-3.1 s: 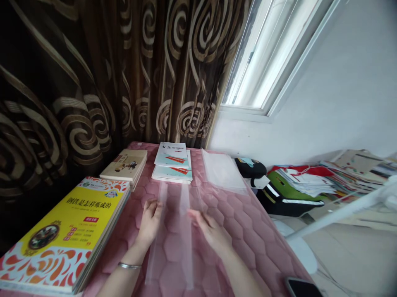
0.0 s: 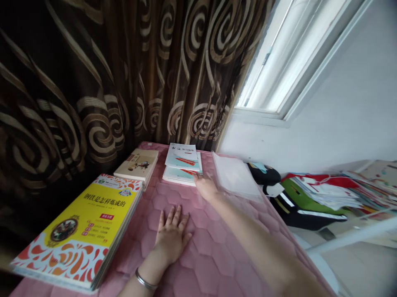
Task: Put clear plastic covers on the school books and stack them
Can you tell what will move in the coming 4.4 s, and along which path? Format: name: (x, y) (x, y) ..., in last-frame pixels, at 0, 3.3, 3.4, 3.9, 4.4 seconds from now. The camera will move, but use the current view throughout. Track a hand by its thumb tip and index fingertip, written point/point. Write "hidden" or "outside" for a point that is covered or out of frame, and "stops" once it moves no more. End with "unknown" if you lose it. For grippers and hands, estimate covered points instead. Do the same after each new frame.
clear plastic book cover: (202, 235) (202, 235) (202, 235) (202, 235) (197, 243)
white and teal calligraphy book: (183, 157) (240, 241) (239, 241) (244, 244) (242, 243)
left hand: (190, 232)/(189, 214) (188, 231)/(187, 213) (188, 231)/(187, 213) (181, 225)/(182, 209) (147, 211)/(145, 204)
right hand: (199, 181)/(194, 176) (259, 231)/(260, 237) (258, 231)/(258, 234) (267, 236)/(272, 244) (266, 236)/(267, 243)

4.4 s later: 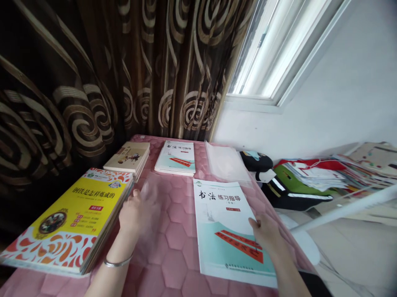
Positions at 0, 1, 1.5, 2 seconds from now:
clear plastic book cover: (183, 227) (181, 218) stops
white and teal calligraphy book: (228, 225) (220, 221) stops
left hand: (137, 201)/(135, 195) (195, 244)/(191, 217) (196, 247)/(192, 216) (196, 250)/(192, 217)
right hand: (251, 217)/(252, 224) (243, 215)/(241, 220) (244, 217)/(244, 222) (245, 218)/(247, 224)

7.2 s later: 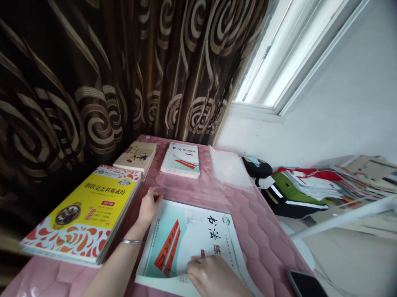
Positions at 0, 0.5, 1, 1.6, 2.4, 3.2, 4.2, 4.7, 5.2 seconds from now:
clear plastic book cover: (194, 199) (193, 198) (195, 198) (198, 198) (194, 194) (195, 194) (190, 190) (191, 188) (192, 187)

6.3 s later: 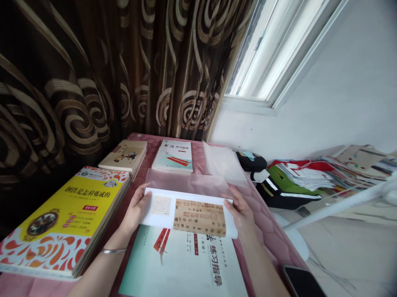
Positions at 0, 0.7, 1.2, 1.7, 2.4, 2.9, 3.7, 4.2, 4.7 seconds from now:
clear plastic book cover: (188, 184) (190, 182) (190, 181) (188, 180) (189, 178) stops
right hand: (224, 200)/(229, 187) (227, 201)/(237, 185) (228, 201)/(232, 188) (224, 199)/(226, 207) unknown

